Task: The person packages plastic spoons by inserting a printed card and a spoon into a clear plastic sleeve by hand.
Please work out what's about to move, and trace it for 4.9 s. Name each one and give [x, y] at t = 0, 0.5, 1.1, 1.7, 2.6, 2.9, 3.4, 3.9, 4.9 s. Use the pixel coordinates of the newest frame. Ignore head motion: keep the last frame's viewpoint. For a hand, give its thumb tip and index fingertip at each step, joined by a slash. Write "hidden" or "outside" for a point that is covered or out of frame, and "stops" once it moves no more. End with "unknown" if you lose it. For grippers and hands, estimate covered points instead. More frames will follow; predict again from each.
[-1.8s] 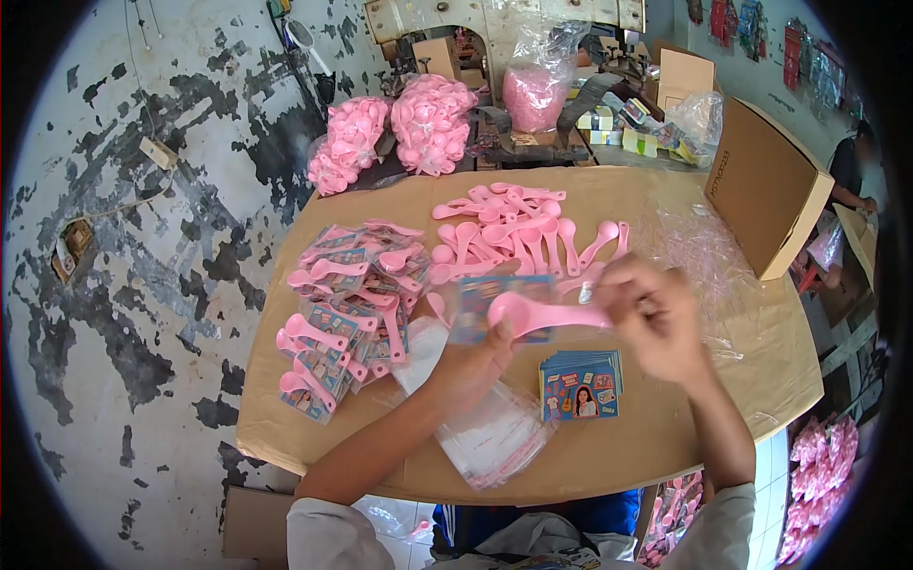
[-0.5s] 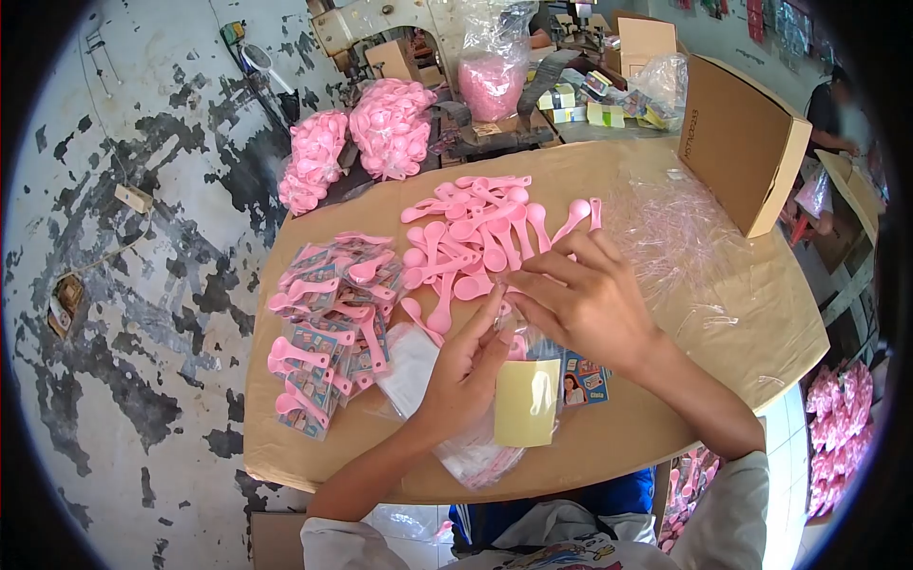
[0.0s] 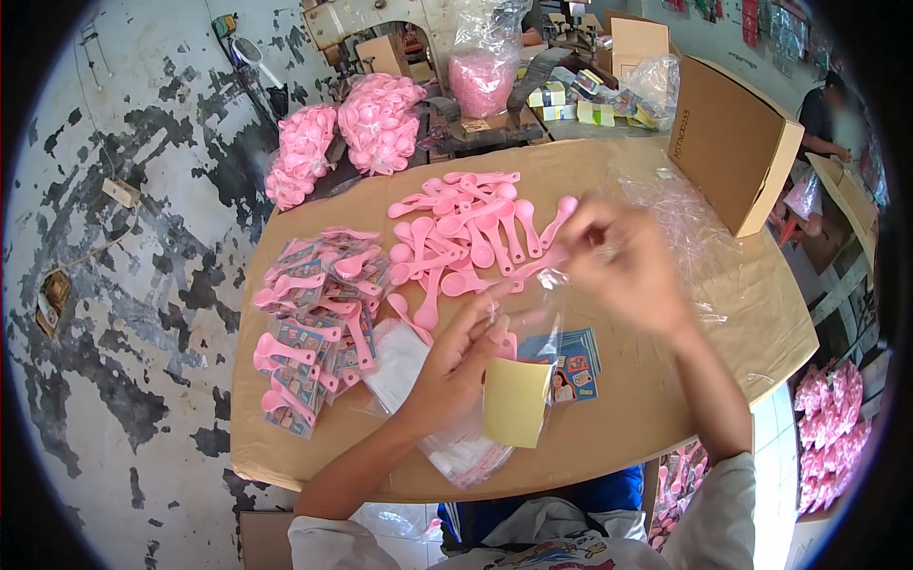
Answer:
clear sleeve packed with card and pink spoon: [518, 379] [514, 353] [512, 366] [517, 368] [261, 332] [280, 338] stops
left hand: [501, 325]/[511, 288] [479, 301]/[506, 300] [482, 308]/[504, 306] [486, 334]/[494, 336] [258, 335]/[254, 315] [340, 365]/[332, 335] [454, 443]/[470, 419] [549, 506]/[561, 495] [531, 477]/[543, 445]
right hand: [572, 251]/[582, 253] [618, 245]/[604, 222] [530, 318]/[514, 303] [555, 326]/[532, 328] [628, 320]/[621, 311] [555, 441]/[550, 427] [687, 383]/[689, 359] [727, 272]/[723, 277] [576, 304]/[564, 280]

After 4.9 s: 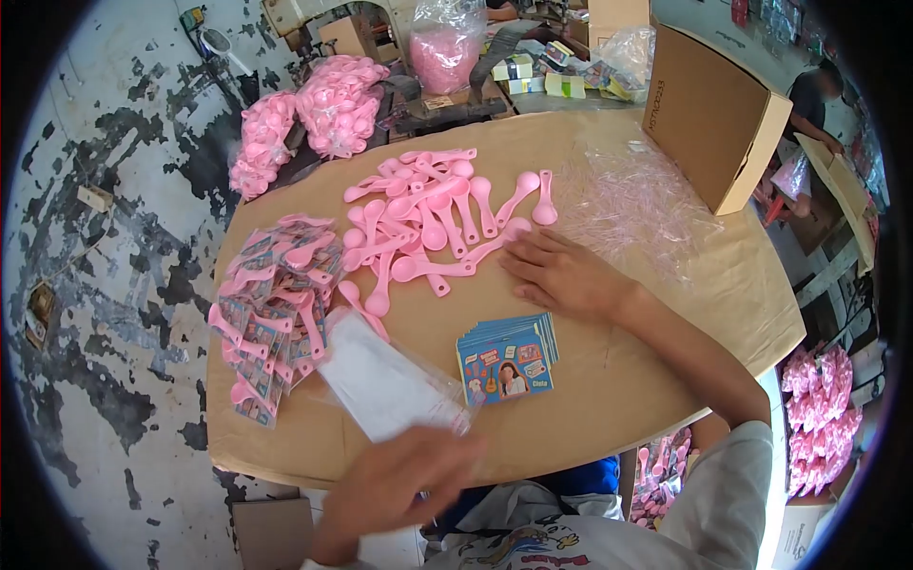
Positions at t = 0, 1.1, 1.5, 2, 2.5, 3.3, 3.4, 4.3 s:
pink plastic spoon: [545, 199] [545, 199] [545, 199] [554, 197] [516, 189] stops
left hand: [467, 477]/[477, 445] [462, 277]/[480, 250] [460, 280]/[474, 251] [464, 279]/[480, 247] [502, 212]/[524, 185] [494, 212]/[506, 190] [492, 210]/[508, 191] [411, 475]/[456, 459]
right hand: [530, 288]/[516, 262] [511, 293]/[499, 267] [522, 276]/[518, 244] [537, 250]/[535, 218] [558, 252]/[552, 223] [588, 183]/[586, 169] [571, 197]/[563, 173] [603, 337]/[574, 300]

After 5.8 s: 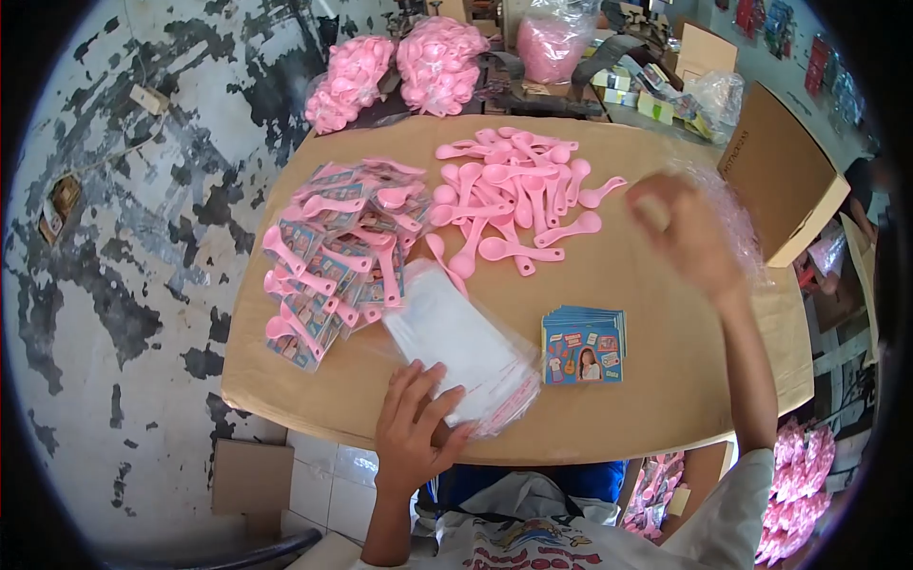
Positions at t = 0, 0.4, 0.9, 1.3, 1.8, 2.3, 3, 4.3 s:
clear plastic sleeve: [459, 346] [460, 343] [469, 339] [536, 285] [520, 238] [520, 249] [564, 277] [545, 247]
blue printed card with yellow back: [583, 355] [583, 355] [583, 355] [583, 355] [595, 335] [585, 271] [556, 278] [510, 248]
pink plastic spoon: [602, 191] [602, 191] [602, 191] [602, 191] [602, 191] [602, 191] [602, 191] [574, 259]
left hand: [467, 422]/[457, 393] [462, 419]/[465, 389] [477, 404]/[492, 373] [547, 294]/[560, 282] [546, 225]/[547, 216] [545, 231]/[545, 224] [590, 278]/[588, 223] [545, 244]/[536, 197]
right hand: [637, 222]/[643, 210] [503, 332]/[518, 329] [514, 323]/[518, 323] [563, 286]/[566, 267] [598, 349]/[593, 322] [599, 273]/[591, 275] [585, 290]/[578, 298] [628, 272]/[612, 256]

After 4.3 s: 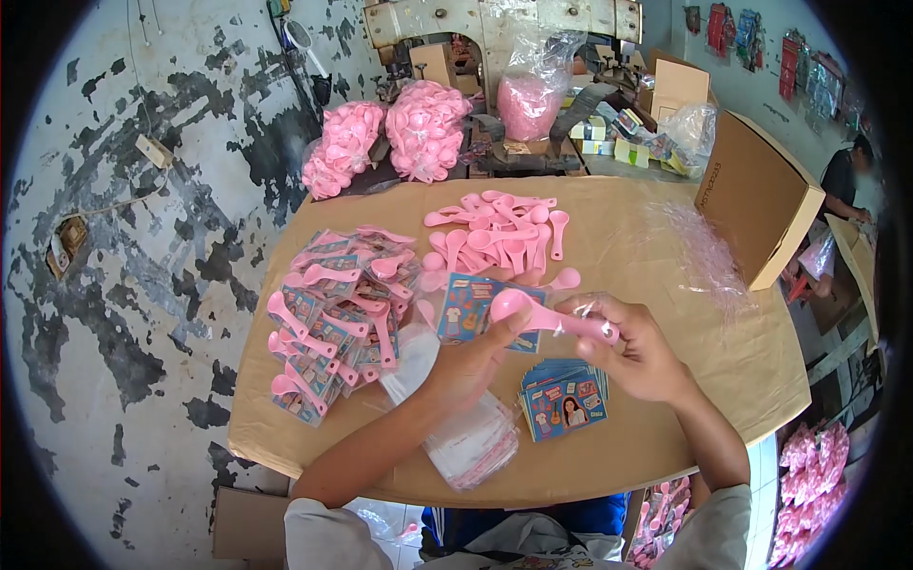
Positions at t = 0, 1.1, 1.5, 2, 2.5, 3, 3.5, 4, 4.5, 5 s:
clear plastic sleeve: [516, 313] [569, 379] [567, 388] [564, 368] [588, 375] [593, 377] [565, 369] [566, 365] [563, 369] [552, 369]
blue printed card with yellow back: [489, 313] [565, 400] [562, 408] [559, 391] [580, 398] [593, 403] [560, 392] [563, 388] [558, 384] [550, 376]
pink plastic spoon: [549, 318] [557, 346] [561, 357] [551, 339] [581, 350] [577, 366] [549, 345] [555, 343] [549, 341] [541, 331]
left hand: [516, 310]/[509, 267] [550, 338]/[553, 301] [556, 350]/[559, 311] [544, 327]/[559, 317] [554, 339]/[563, 330] [574, 363]/[583, 346] [547, 328]/[560, 322] [544, 330]/[558, 323] [541, 328]/[552, 323] [528, 335]/[538, 330]
right hand: [591, 329]/[577, 315] [587, 317]/[588, 297] [585, 316]/[589, 304] [691, 253]/[690, 250] [643, 327]/[635, 334] [626, 332]/[621, 339] [687, 257]/[683, 253] [571, 347]/[562, 327] [581, 339]/[567, 329] [598, 356]/[577, 348]

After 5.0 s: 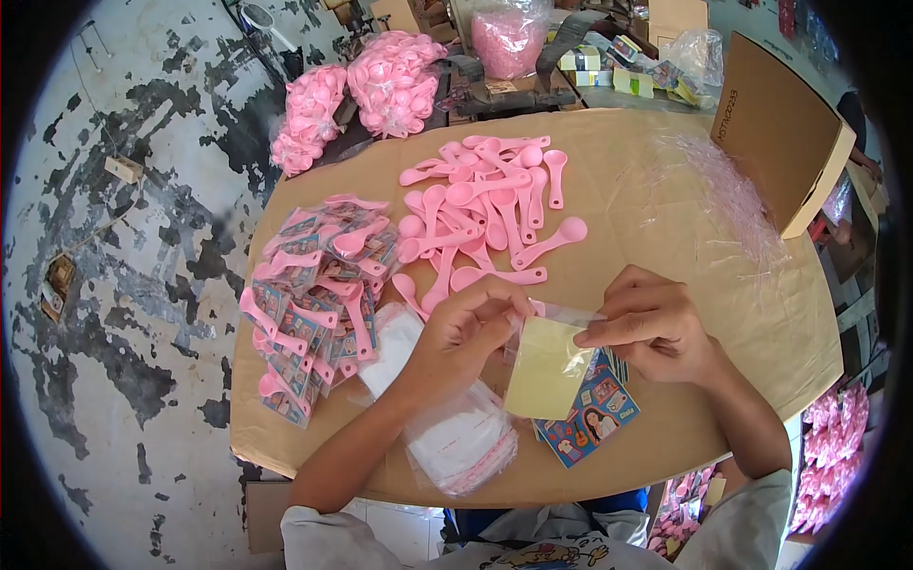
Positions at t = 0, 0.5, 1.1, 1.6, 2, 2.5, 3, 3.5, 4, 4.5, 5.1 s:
clear plastic sleeve: [551, 362] [546, 362] [467, 293] [270, 395] [278, 395] hidden hidden hidden hidden hidden hidden
blue printed card with yellow back: [549, 369] [543, 369] [474, 298] [274, 392] [281, 390] hidden hidden hidden hidden hidden hidden
pink plastic spoon: [534, 311] [533, 309] [422, 308] [251, 403] [276, 412] hidden hidden hidden hidden hidden hidden
clear plastic sleeve: hidden hidden [426, 439] [406, 420] [413, 408] [484, 361] [490, 330] [447, 318] [388, 271] [400, 298] [482, 368]
blue printed card with yellow back: [592, 419] [592, 419] [592, 419] [592, 419] [592, 419] [592, 419] [592, 419] [592, 419] [579, 367] [531, 304] [481, 349]
pile of packaged pink spoons: [318, 294] [318, 294] [318, 294] [318, 294] [318, 294] [316, 284] [327, 244] stops
left hand: [517, 319]/[529, 311] [514, 325]/[523, 325] [452, 312]/[441, 258] [291, 430]/[292, 433] [322, 446]/[308, 422] [339, 376]/[282, 312] [332, 314]/[288, 259] [476, 282]/[515, 268] [455, 284]/[473, 266] [467, 297]/[491, 287] [522, 393]/[525, 321]
right hand: [611, 340]/[581, 336] [609, 340]/[579, 342] [561, 369]/[566, 354] [460, 419]/[475, 383] [479, 365]/[476, 349] [534, 295]/[520, 279] [547, 278]/[533, 263] [543, 400]/[523, 344] [579, 367]/[575, 343] [539, 319]/[528, 314] [521, 360]/[511, 356]

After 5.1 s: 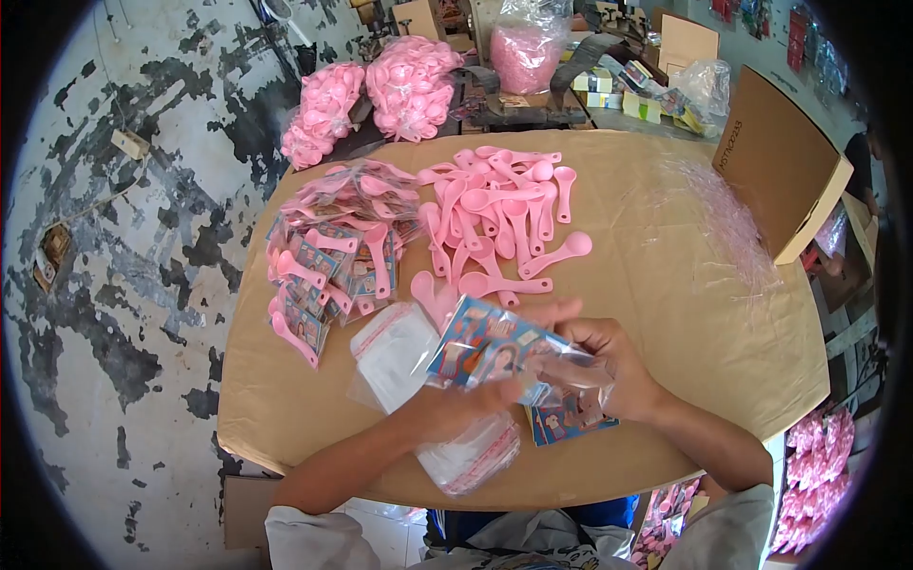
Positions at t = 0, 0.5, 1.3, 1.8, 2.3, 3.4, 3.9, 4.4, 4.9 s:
clear plastic sleeve: [514, 359] [448, 306] [490, 352] [597, 382] [634, 399] [584, 433] [598, 414] [585, 371] [565, 379]
blue printed card with yellow back: [492, 351] [418, 301] [479, 333] [546, 378] [602, 415] [569, 448] [576, 440] [575, 393] [563, 391]
pink plastic spoon: [558, 254] [556, 273] [550, 337] [600, 292] [585, 377] [569, 400] [568, 387] [558, 343] [551, 332]
left hand: [536, 392]/[539, 324] [464, 309]/[437, 255] [461, 334]/[491, 277] [603, 365]/[581, 277] [562, 360]/[576, 327] [558, 378]/[565, 331] [553, 354]/[575, 331] [549, 339]/[570, 333] [534, 324]/[556, 313]
right hand: [535, 361]/[523, 357] [568, 274]/[571, 256] [588, 335]/[575, 324] [632, 296]/[623, 291] [617, 327]/[616, 287] [591, 353]/[589, 331] [723, 254]/[718, 248] [699, 231]/[698, 223] [577, 350]/[566, 328]

